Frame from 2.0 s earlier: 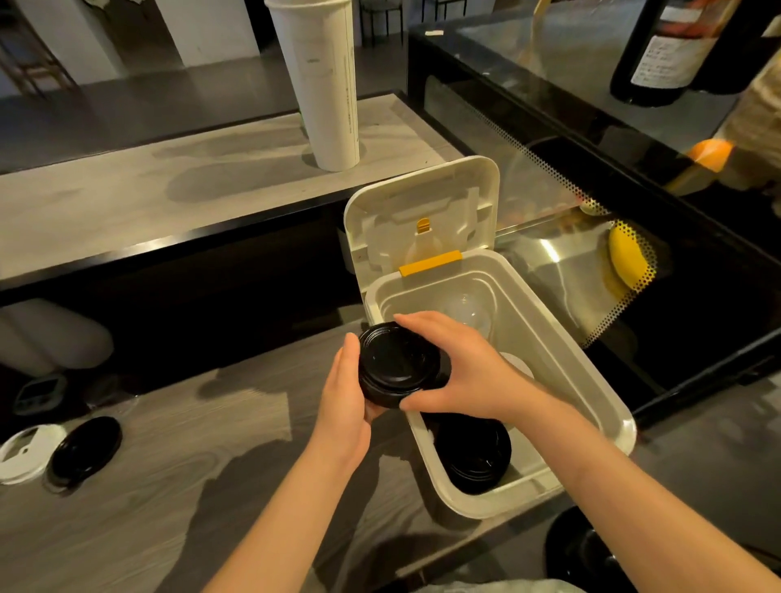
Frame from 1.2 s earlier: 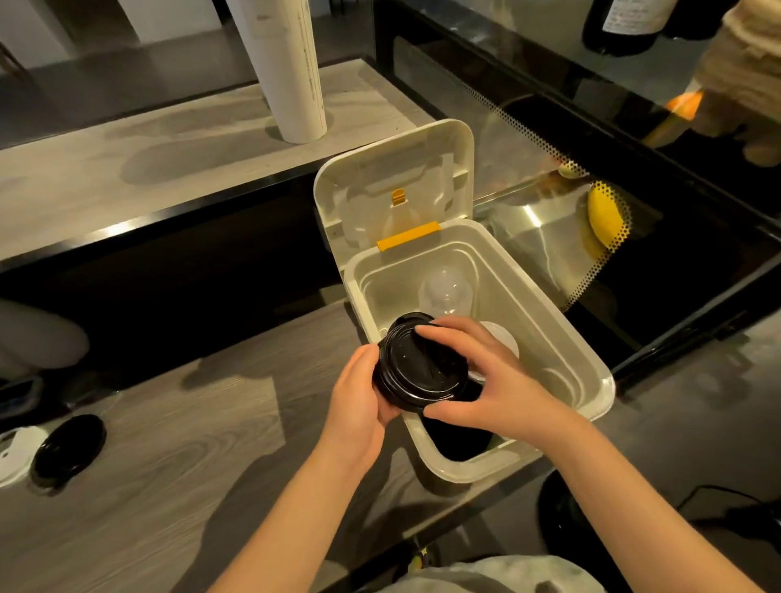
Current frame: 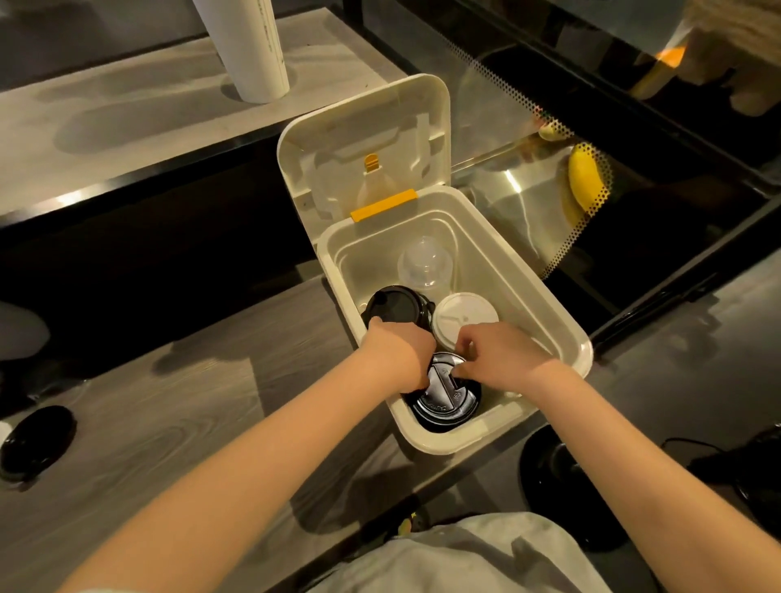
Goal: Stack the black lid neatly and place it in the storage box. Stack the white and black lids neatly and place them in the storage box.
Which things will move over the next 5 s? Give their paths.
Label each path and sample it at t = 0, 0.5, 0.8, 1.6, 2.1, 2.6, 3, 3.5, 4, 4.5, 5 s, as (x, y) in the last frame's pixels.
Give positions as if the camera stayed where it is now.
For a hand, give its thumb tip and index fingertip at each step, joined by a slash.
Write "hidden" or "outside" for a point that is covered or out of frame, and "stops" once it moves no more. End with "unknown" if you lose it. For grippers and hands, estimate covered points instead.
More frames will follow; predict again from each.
white cup lid: (4, 433) (4, 433) (4, 433) (4, 433) (4, 433) (4, 433) (4, 433) outside outside outside (209, 348)
black cup lid with tab: (37, 443) (37, 443) (37, 443) (37, 443) (37, 443) (37, 443) (37, 443) (23, 443) outside outside (233, 353)
left hand: (425, 368)/(412, 360) (429, 340)/(401, 325) (406, 322)/(397, 316) (390, 310)/(387, 308) (353, 299)/(351, 269) (82, 463)/(77, 418) outside outside outside outside (217, 388)/(150, 295)
right hand: (448, 367)/(459, 354) (455, 317)/(460, 300) (444, 328)/(441, 284) (445, 406)/(431, 347) (397, 343)/(404, 291) (103, 455)/(119, 400) (16, 498)/(31, 444) (23, 474)/(11, 428) (8, 441)/(22, 409) (38, 423)/(35, 394) (301, 332)/(296, 306)

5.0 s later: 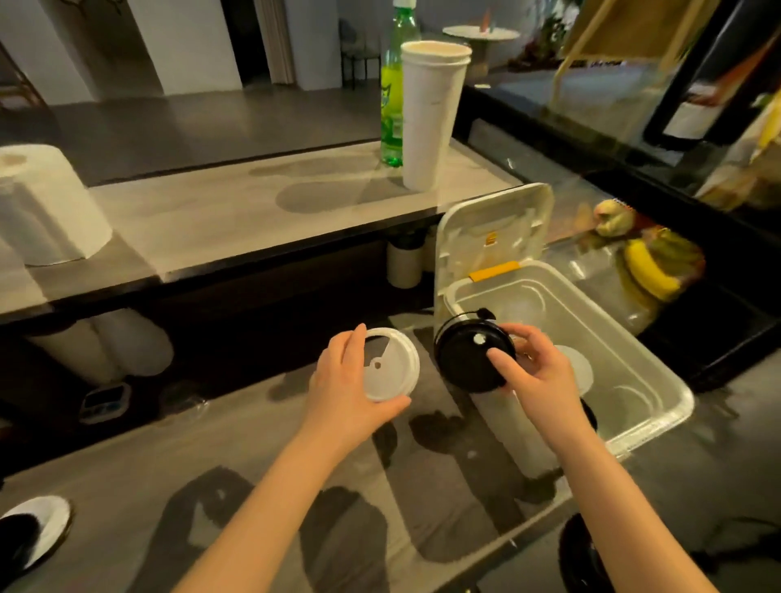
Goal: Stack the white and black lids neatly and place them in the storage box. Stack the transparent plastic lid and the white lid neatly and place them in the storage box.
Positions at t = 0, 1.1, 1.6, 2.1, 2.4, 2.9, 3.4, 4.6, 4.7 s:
white cup lid: (387, 364) (469, 326) (478, 325) (560, 324) (571, 363) (561, 367) (561, 367) hidden hidden
black cup lid with tab: (473, 353) (526, 346) (537, 345) (620, 316) (620, 316) (620, 316) (620, 316) hidden hidden
left hand: (412, 392)/(362, 316) (500, 345)/(447, 285) (507, 345)/(454, 284) (579, 351)/(535, 270) (588, 386)/(555, 334) (563, 389)/(531, 338) (558, 396)/(521, 344) (86, 529)/(56, 499) (67, 533)/(41, 503)
right hand: (489, 351)/(493, 329) (505, 366)/(486, 334) (499, 361)/(488, 343) (564, 308)/(549, 287) (600, 322)/(585, 304) (565, 371)/(545, 332) (558, 371)/(540, 331) (188, 467)/(190, 432) (177, 453)/(175, 413)

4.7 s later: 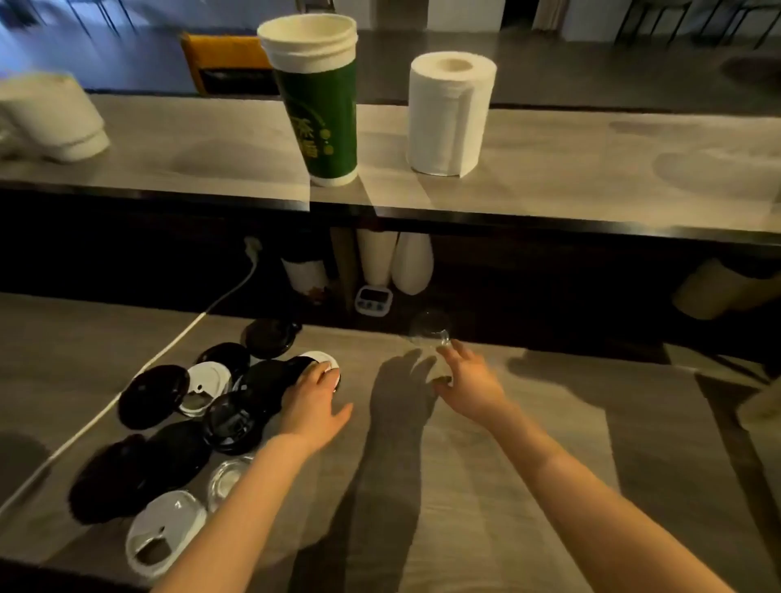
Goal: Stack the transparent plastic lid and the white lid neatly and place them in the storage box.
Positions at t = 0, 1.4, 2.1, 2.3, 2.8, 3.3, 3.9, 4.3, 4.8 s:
transparent plastic lid: (431, 330) (242, 396) (269, 404) (299, 405) (370, 446) (370, 484) (299, 475) (310, 474) (521, 478)
transparent dome lid: (279, 434) (280, 439) (332, 404) (321, 399) (385, 463) (374, 504) (281, 487) (290, 486) (525, 495)
white cup lid: (165, 533) (165, 533) (165, 533) (165, 533) (165, 533) (165, 533) (171, 521) (189, 503) (379, 432)
left hand: (351, 398)/(336, 363) (240, 400)/(215, 377) (263, 403)/(240, 385) (285, 394)/(281, 383) (379, 442)/(361, 421) (307, 486)/(307, 476) (198, 528)/(120, 518) (206, 527)/(150, 485) (400, 474)/(354, 390)
right hand: (435, 380)/(438, 342) (293, 450)/(280, 409) (327, 417)/(341, 367) (319, 420)/(337, 365) (359, 513)/(371, 423) (364, 544)/(370, 449) (266, 521)/(292, 442) (272, 516)/(306, 445) (487, 517)/(541, 457)

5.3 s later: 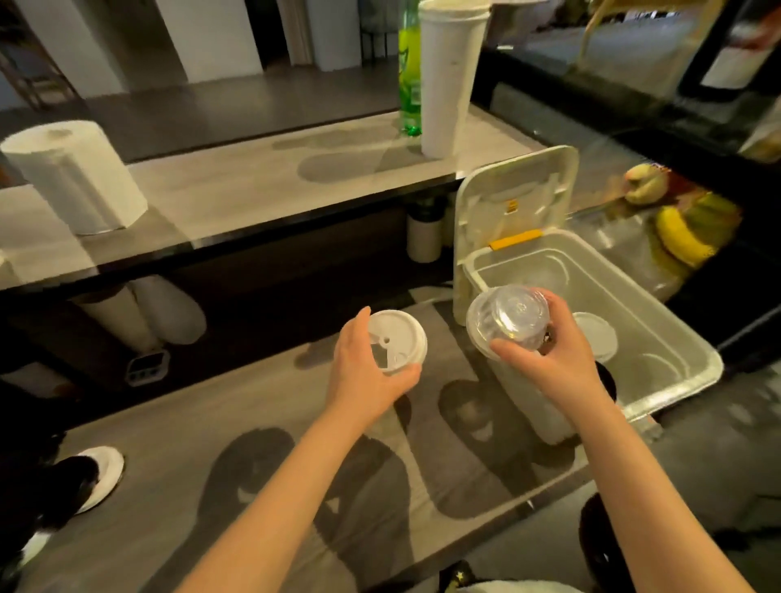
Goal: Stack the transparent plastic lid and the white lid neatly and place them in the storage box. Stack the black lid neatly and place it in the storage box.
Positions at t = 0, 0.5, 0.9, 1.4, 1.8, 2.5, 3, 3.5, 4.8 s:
transparent plastic lid: (508, 322) (559, 255) (539, 285) stops
transparent dome lid: (512, 318) (560, 254) (539, 284) stops
white cup lid: (395, 341) (484, 286) (488, 275) (551, 274) (588, 317) (582, 331) stops
left hand: (418, 361)/(366, 302) (510, 299)/(458, 250) (513, 289)/(463, 242) (571, 300)/(538, 231) (548, 329)/(520, 323) (538, 326)/(509, 334) (541, 318)/(525, 315) (411, 308)/(389, 279) (15, 540)/outside
right hand: (491, 345)/(518, 294) (545, 269)/(569, 232) (533, 297)/(543, 266) (557, 277)/(556, 257) (601, 312)/(598, 293) (575, 346)/(571, 301) (569, 333)/(580, 298) (463, 307)/(464, 270) (68, 498)/(74, 461)

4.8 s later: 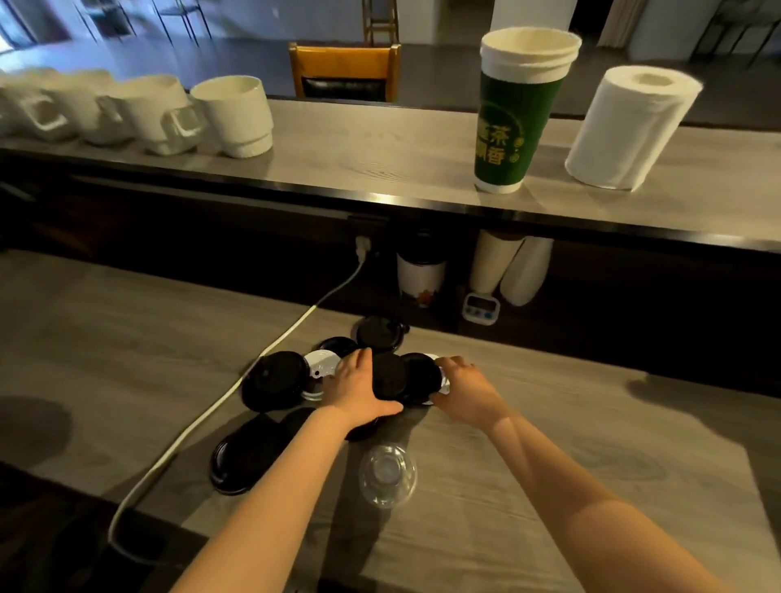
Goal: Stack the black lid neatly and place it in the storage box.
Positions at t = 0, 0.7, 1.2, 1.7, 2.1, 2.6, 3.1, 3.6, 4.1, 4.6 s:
black cup lid with tab: (386, 374) (396, 341) (336, 359) (350, 369) (488, 398) outside outside outside outside outside
black cup lid: (420, 377) (420, 377) (409, 378) (428, 365) (611, 425) outside outside outside outside outside
left hand: (400, 403)/(366, 344) (394, 342)/(378, 319) (330, 358)/(304, 350) (339, 366)/(319, 355) (467, 385)/(469, 371) outside outside outside outside outside
right hand: (433, 392)/(435, 363) (406, 334)/(403, 317) (407, 408)/(407, 346) (409, 392)/(429, 332) (577, 442)/(612, 389) outside outside outside outside outside

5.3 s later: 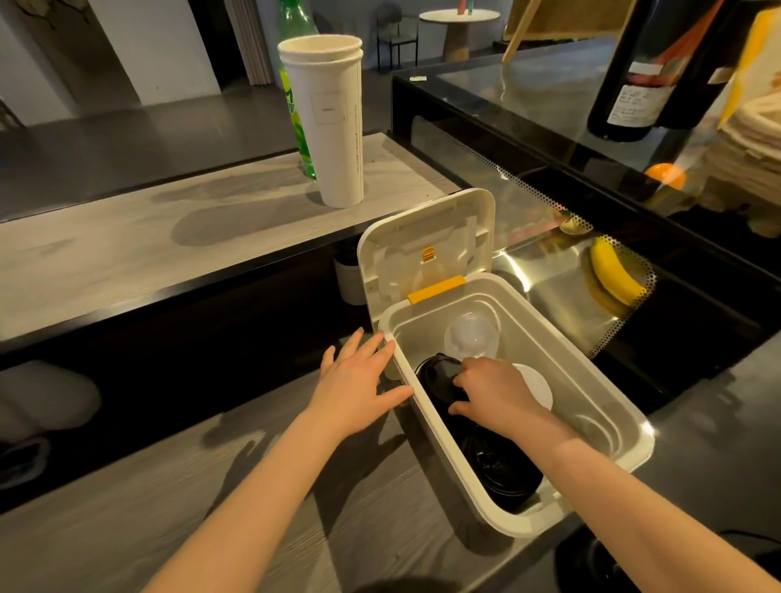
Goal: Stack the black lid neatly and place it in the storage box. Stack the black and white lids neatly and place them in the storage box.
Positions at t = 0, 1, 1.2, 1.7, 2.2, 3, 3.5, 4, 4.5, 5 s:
black cup lid: outside outside outside outside outside outside outside (251, 458) (449, 401) (516, 457)
white cup lid: outside outside outside outside outside outside (90, 541) (380, 419) (544, 362) (579, 356)
left hand: (412, 382)/(394, 332) (313, 389)/(301, 341) (197, 437)/(185, 380) outside outside outside outside (269, 502)/(232, 414) (466, 444)/(438, 359) (518, 496)/(504, 415)
right hand: (447, 402)/(459, 383) (377, 373)/(372, 343) (268, 423)/(267, 383) outside outside outside outside/(40, 508) (335, 471)/(369, 378) (517, 386)/(554, 322) (565, 373)/(589, 327)

